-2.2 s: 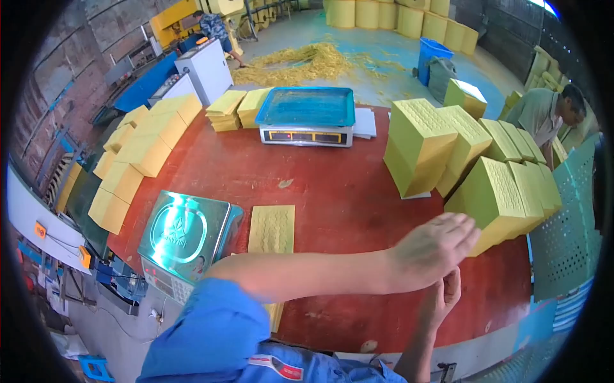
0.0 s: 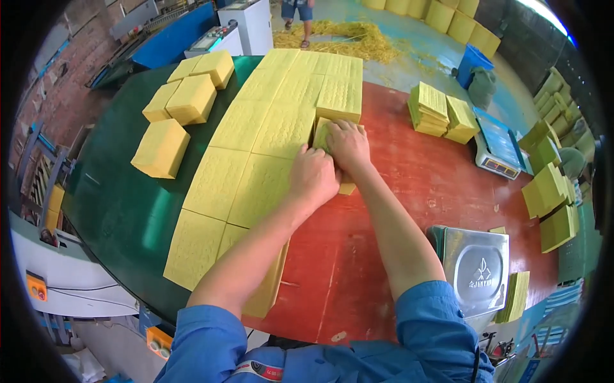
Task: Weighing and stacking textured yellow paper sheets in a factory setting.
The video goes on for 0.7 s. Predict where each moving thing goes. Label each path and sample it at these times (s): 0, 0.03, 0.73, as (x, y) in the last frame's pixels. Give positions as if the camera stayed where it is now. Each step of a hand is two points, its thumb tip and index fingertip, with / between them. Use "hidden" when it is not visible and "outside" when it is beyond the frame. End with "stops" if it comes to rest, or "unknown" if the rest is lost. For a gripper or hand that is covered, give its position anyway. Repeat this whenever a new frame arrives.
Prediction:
stack of textured yellow paper sheets: (338, 154) (340, 156) (379, 301)
left hand: (335, 167)/(326, 167) (339, 170)/(329, 169) (364, 337)/(362, 326)
right hand: (330, 134)/(330, 126) (333, 136)/(333, 129) (370, 294)/(376, 273)

